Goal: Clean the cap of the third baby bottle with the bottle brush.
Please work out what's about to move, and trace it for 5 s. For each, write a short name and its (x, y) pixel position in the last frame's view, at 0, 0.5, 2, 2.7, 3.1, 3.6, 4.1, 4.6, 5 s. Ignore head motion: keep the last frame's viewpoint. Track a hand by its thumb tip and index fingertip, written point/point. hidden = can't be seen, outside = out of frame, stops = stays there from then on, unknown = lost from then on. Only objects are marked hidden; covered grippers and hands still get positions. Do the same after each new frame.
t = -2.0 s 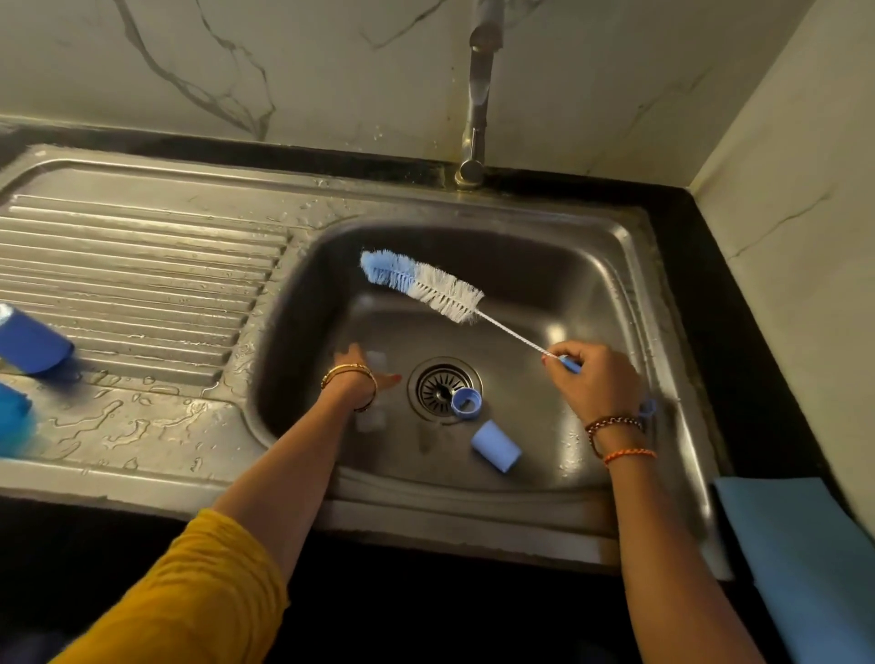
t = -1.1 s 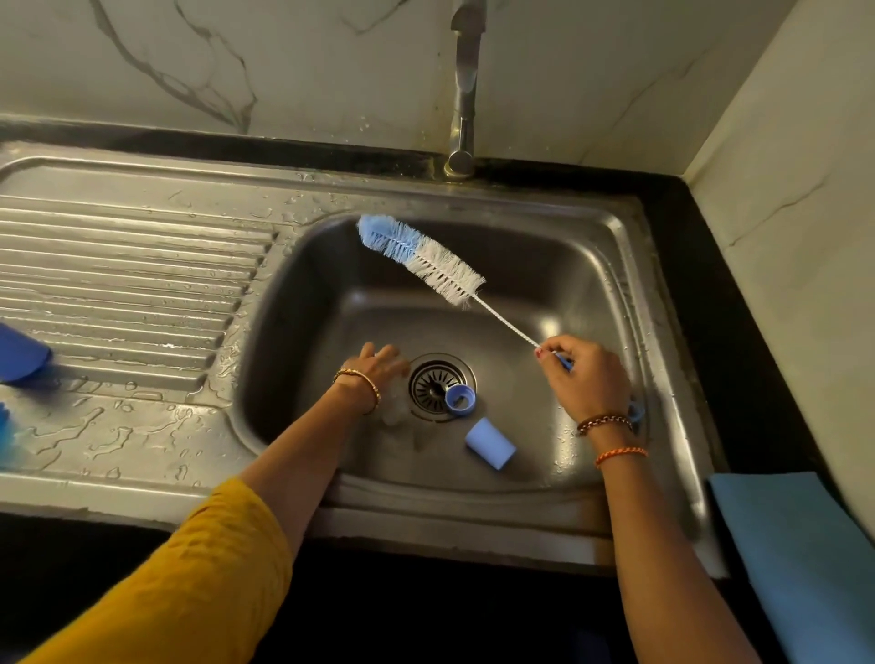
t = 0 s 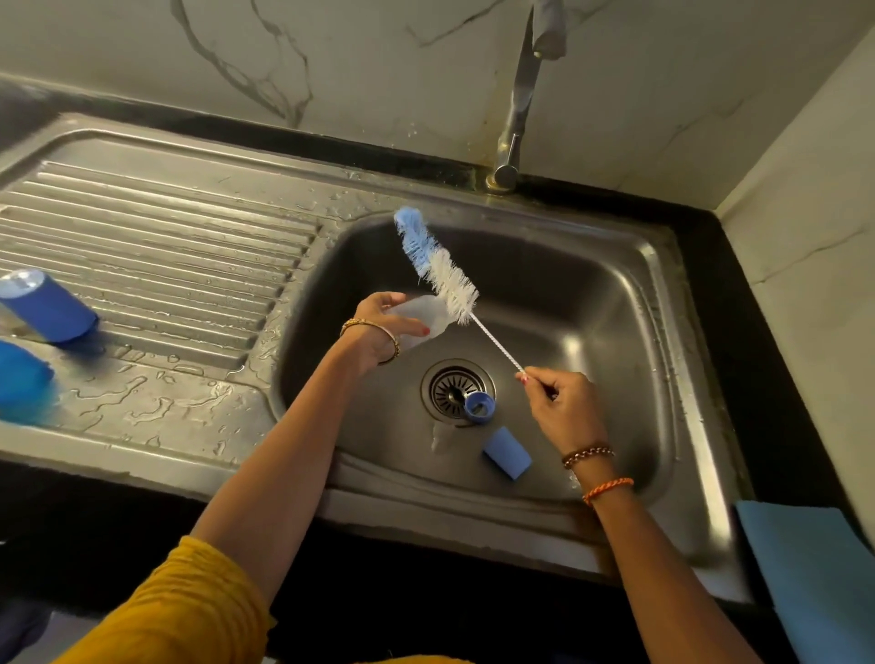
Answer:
blue and white bottle brush: (462, 303) (478, 279) (450, 324) (465, 299) (465, 307) (458, 312) (517, 286) (510, 306) (528, 286)
clear baby bottle body: (420, 318) (451, 309) (411, 263) (403, 278) (403, 276) (390, 284) (415, 331) (405, 381) (405, 381)
left hand: (431, 329)/(408, 301) (443, 291)/(451, 291) (405, 262)/(392, 266) (394, 267)/(385, 278) (382, 260)/(396, 269) (369, 277)/(411, 306) (418, 342)/(401, 319) (399, 400)/(364, 345) (490, 397)/(482, 394)
right hand: (522, 375)/(515, 377) (521, 373)/(503, 382) (519, 394)/(501, 405) (515, 384)/(501, 398) (514, 388)/(501, 407) (521, 390)/(510, 402) (558, 372)/(545, 376) (557, 376)/(549, 383) (570, 357)/(567, 382)

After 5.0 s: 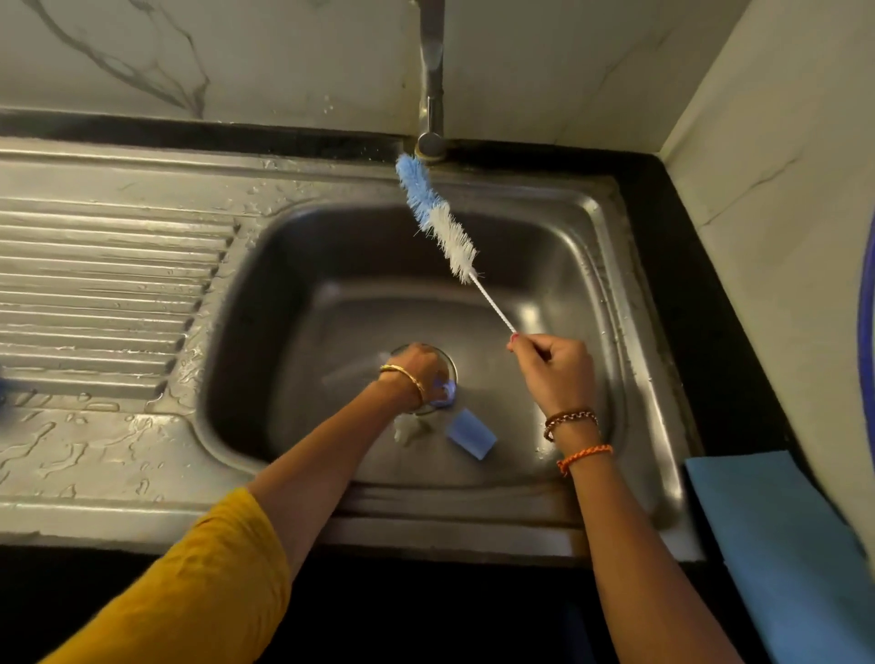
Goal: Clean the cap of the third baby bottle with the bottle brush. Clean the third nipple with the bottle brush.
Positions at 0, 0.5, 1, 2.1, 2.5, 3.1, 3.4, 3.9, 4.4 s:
blue and white bottle brush: (463, 263) (470, 254) (428, 257) (383, 301) (406, 273) (411, 266) (393, 285) (374, 286) (386, 271)
blue bottle cap ring: (446, 393) (440, 350) (313, 234) (284, 185) (279, 212) (266, 204) (258, 196) (235, 169) (232, 174)
left hand: (448, 380)/(441, 378) (432, 356)/(438, 364) (311, 207)/(316, 213) (270, 161)/(290, 156) (263, 178)/(286, 185) (258, 174)/(265, 171) (244, 166)/(255, 164) (213, 129)/(235, 133) (217, 133)/(230, 133)
right hand: (514, 332)/(516, 357) (514, 327)/(520, 357) (508, 329)/(507, 340) (467, 367)/(468, 396) (520, 314)/(508, 322) (500, 313)/(504, 334) (465, 342)/(467, 369) (458, 332)/(461, 363) (455, 323)/(458, 346)

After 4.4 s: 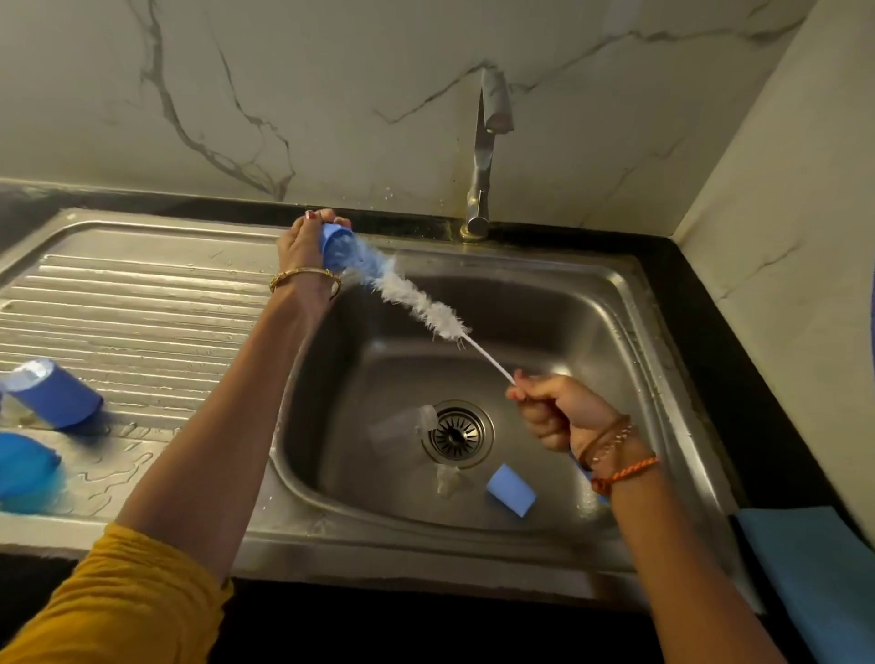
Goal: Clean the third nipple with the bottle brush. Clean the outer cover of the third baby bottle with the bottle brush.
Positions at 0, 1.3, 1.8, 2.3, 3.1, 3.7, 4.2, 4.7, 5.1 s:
blue and white bottle brush: (451, 327) (487, 332) (500, 327) (501, 323) (490, 327) (474, 336) (467, 333) (459, 347) (492, 314)
blue bottle cap ring: (335, 246) hidden (377, 397) stops
clear bottle nipple: (448, 479) (448, 479) (459, 451) (469, 422) (372, 257) (355, 247) (368, 246) (357, 257) (366, 245)
left hand: (320, 215)/(333, 215) (405, 369)/(402, 359) (465, 473)/(448, 436) (477, 427)/(474, 422) (382, 274)/(356, 239) (350, 237)/(358, 222) (365, 233)/(367, 228) (354, 242)/(364, 229) (360, 225)/(367, 217)
right hand: (509, 375)/(516, 395) (539, 369)/(537, 389) (560, 377)/(564, 409) (562, 369)/(561, 393) (560, 369)/(557, 389) (546, 369)/(547, 394) (537, 375)/(539, 404) (507, 391)/(506, 415) (550, 354)/(568, 407)

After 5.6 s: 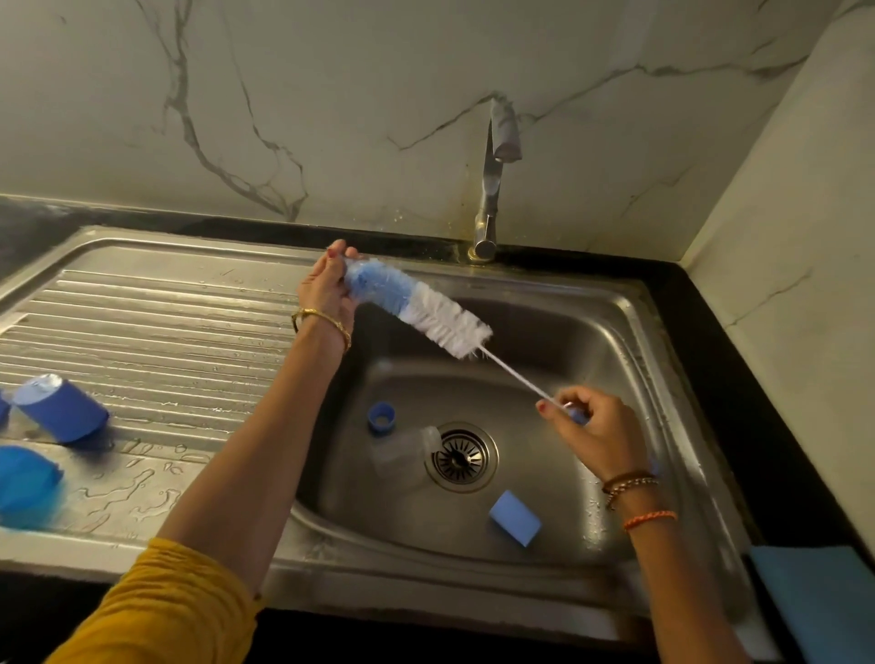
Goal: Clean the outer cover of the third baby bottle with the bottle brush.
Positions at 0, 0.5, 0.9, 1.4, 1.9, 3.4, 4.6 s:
blue and white bottle brush: (469, 337) (448, 342) (462, 324) (477, 337) (506, 347) (505, 371) (477, 347)
clear bottle nipple: (349, 270) (338, 249) (349, 252) (341, 247) (357, 274) hidden hidden
blue bottle outer cover: (515, 518) (515, 518) (515, 518) (515, 518) (515, 518) (533, 531) (371, 264)
left hand: (341, 253)/(347, 247) (328, 231)/(336, 223) (346, 235)/(352, 240) (340, 233)/(346, 223) (318, 284)/(326, 289) (520, 544)/(535, 503) (383, 253)/(375, 259)
right hand: (540, 399)/(548, 411) (535, 413)/(551, 444) (567, 373)/(562, 385) (562, 400)/(580, 427) (592, 405)/(596, 443) (586, 406)/(597, 432) (584, 406)/(577, 418)

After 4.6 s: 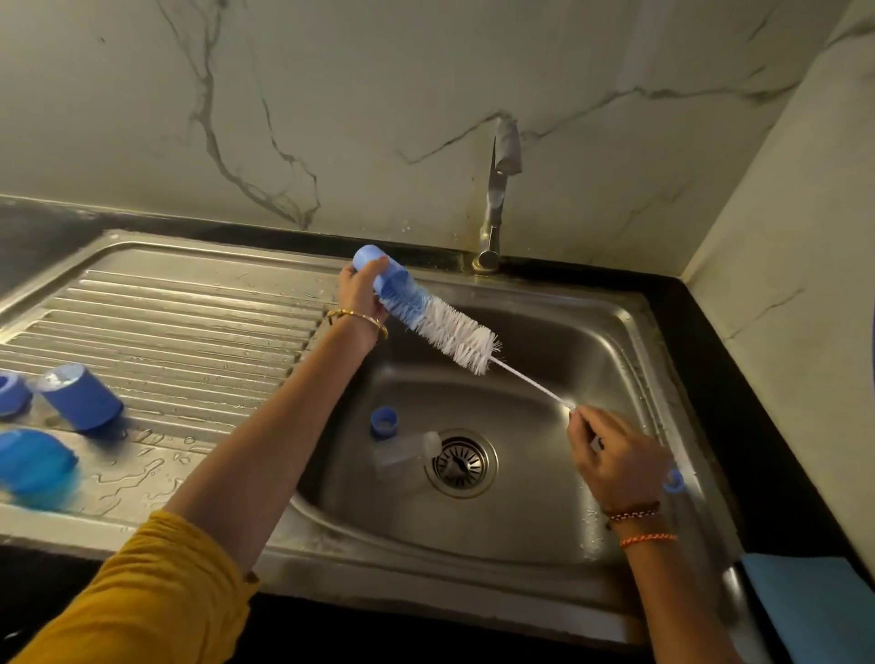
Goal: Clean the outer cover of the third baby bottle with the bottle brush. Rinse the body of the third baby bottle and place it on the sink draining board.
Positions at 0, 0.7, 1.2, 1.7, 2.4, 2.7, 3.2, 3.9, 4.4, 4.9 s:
blue and white bottle brush: (477, 350) (465, 346) (442, 360) (459, 348) (451, 351) (480, 337) (493, 358) (675, 330) (706, 339) (713, 338)
blue bottle outer cover: (377, 268) (361, 280) (363, 272) (359, 293) (361, 293) (369, 297) (391, 285) (506, 399) (513, 475) (508, 501)
left hand: (389, 259)/(382, 265) (374, 276)/(360, 271) (374, 275)/(355, 265) (374, 293)/(351, 289) (375, 292)/(356, 287) (383, 293)/(372, 291) (403, 282)/(383, 280) (526, 400)/(507, 392) (533, 490)/(507, 455) (503, 453)/(489, 450)
right hand: (579, 409)/(573, 421) (552, 420)/(555, 418) (518, 432)/(519, 452) (546, 406)/(547, 437) (554, 400)/(554, 432) (595, 388)/(596, 409) (589, 429)/(599, 447) (741, 427)/(727, 422) (725, 435)/(762, 418) (665, 408)/(685, 370)

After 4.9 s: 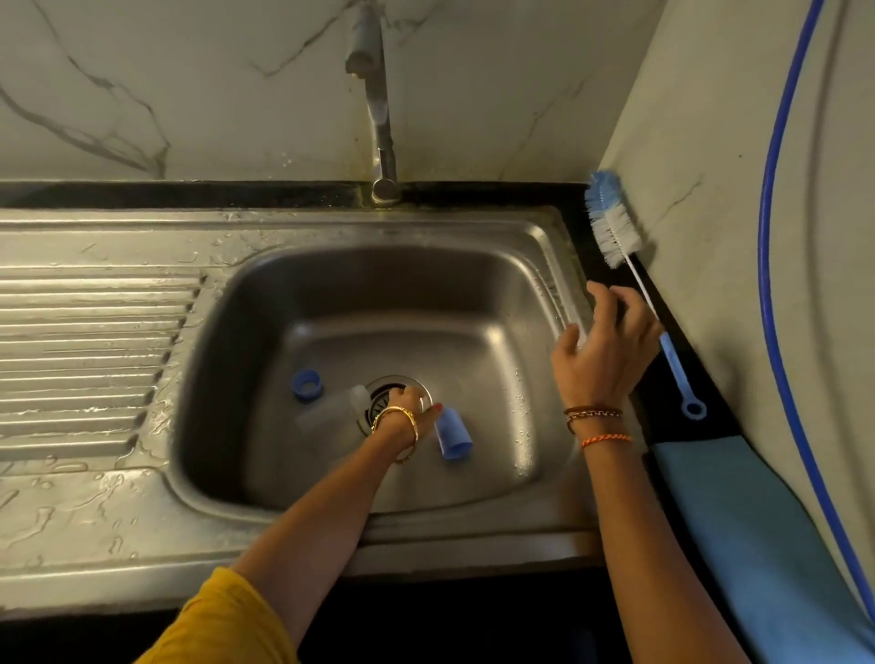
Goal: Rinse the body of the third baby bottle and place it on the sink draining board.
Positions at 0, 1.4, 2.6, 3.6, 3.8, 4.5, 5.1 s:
clear baby bottle body: (334, 409) (357, 361) (359, 300) (325, 213) (353, 222) (369, 242) (368, 230)
metal tap handle: (386, 189) (380, 182) (367, 168) stops
left hand: (431, 395)/(419, 393) (371, 376)/(355, 335) (363, 288)/(352, 276) unknown
right hand: (574, 327)/(591, 285) (378, 167)/(374, 178) (391, 255)/(380, 270) (318, 206)/(313, 184) (321, 186)/(330, 178) (341, 221)/(374, 202) (351, 193)/(384, 187)

